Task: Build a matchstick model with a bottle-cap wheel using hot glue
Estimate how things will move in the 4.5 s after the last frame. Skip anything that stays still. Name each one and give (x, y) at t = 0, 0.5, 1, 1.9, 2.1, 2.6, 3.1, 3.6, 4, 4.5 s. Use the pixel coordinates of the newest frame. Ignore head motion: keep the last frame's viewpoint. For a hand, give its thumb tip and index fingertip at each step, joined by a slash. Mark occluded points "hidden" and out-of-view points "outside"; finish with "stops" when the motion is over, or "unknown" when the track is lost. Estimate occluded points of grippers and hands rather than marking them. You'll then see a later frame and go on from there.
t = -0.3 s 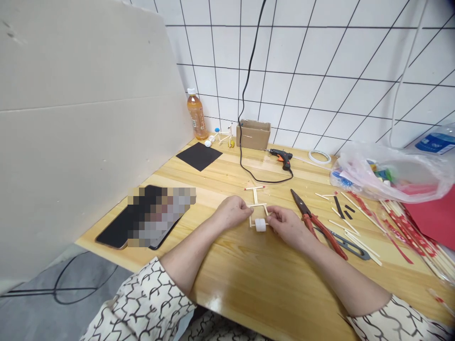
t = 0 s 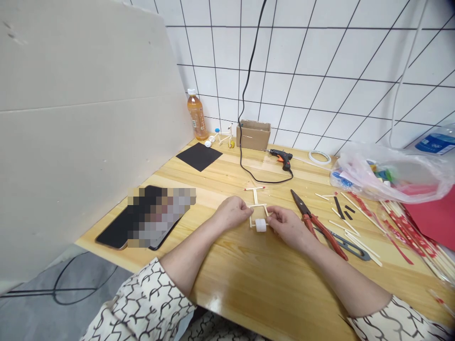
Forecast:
black hot glue gun: (284, 156) (284, 156) (284, 156) (283, 155) (282, 154) (290, 147) (315, 123) (331, 63) (336, 169) (329, 212)
left hand: (256, 210)/(241, 219) (255, 210)/(241, 219) (254, 207)/(240, 216) (250, 196)/(242, 208) (251, 198)/(243, 209) (251, 200)/(244, 211) (250, 199)/(250, 196) (268, 195)/(270, 202) (251, 261)/(238, 269) (264, 270)/(252, 267)
right hand: (266, 219)/(261, 217) (268, 219)/(261, 218) (278, 214)/(272, 210) (282, 161)/(288, 165) (279, 164)/(286, 164) (290, 156)/(290, 160) (319, 139)/(315, 139) (327, 106)/(323, 110) (331, 195)/(325, 198) (323, 238)/(325, 245)

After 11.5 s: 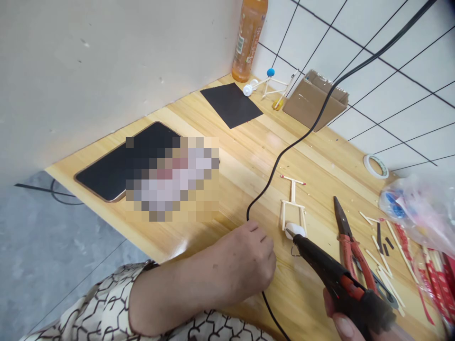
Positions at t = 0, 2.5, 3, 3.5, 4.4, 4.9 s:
black hot glue gun: hidden hidden hidden hidden outside (355, 172)
left hand: (264, 257)/(258, 267) (270, 256)/(260, 264) (272, 258)/(266, 266) (280, 260)/(284, 269) (331, 174)/(318, 174) (311, 157)/(311, 162)

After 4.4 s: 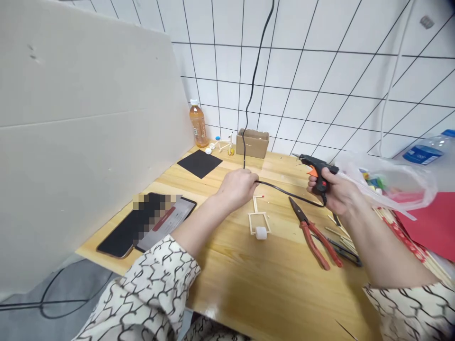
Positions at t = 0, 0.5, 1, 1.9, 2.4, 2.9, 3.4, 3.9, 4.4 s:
black hot glue gun: (320, 169) (291, 174) stops
right hand: (321, 170)/(315, 171) (291, 170)/(288, 172) unknown

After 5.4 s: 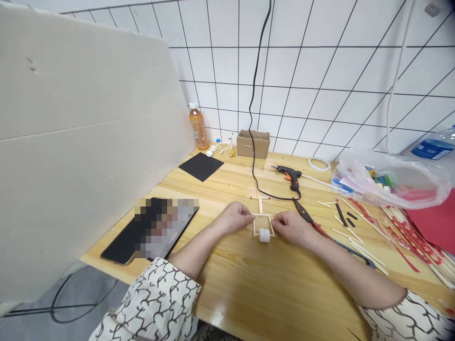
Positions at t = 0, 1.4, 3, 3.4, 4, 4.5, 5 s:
left hand: (257, 218)/(247, 227) (325, 289)/(312, 294) (317, 297)/(297, 292) (316, 297)/(298, 295) stops
right hand: (273, 223)/(278, 234) (342, 223)/(347, 235) (355, 228)/(355, 229) (352, 230)/(353, 232) (358, 230)/(357, 232) (355, 232)/(355, 235) (353, 234)/(354, 236)

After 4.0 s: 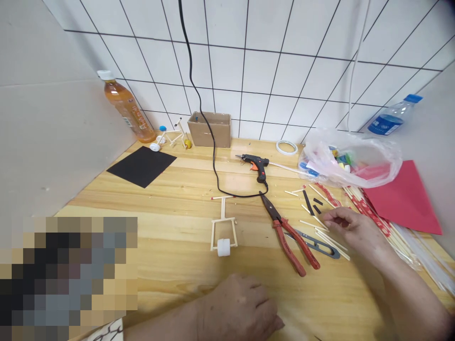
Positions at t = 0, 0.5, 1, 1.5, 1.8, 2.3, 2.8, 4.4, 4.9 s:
right hand: (325, 220)/(323, 222) (322, 223)/(322, 223) (320, 225)/(321, 225) (318, 226)/(319, 227) (318, 226)/(321, 229) (317, 225)/(321, 224) (316, 225)/(319, 223) (316, 225)/(326, 234) (321, 227)/(326, 233)

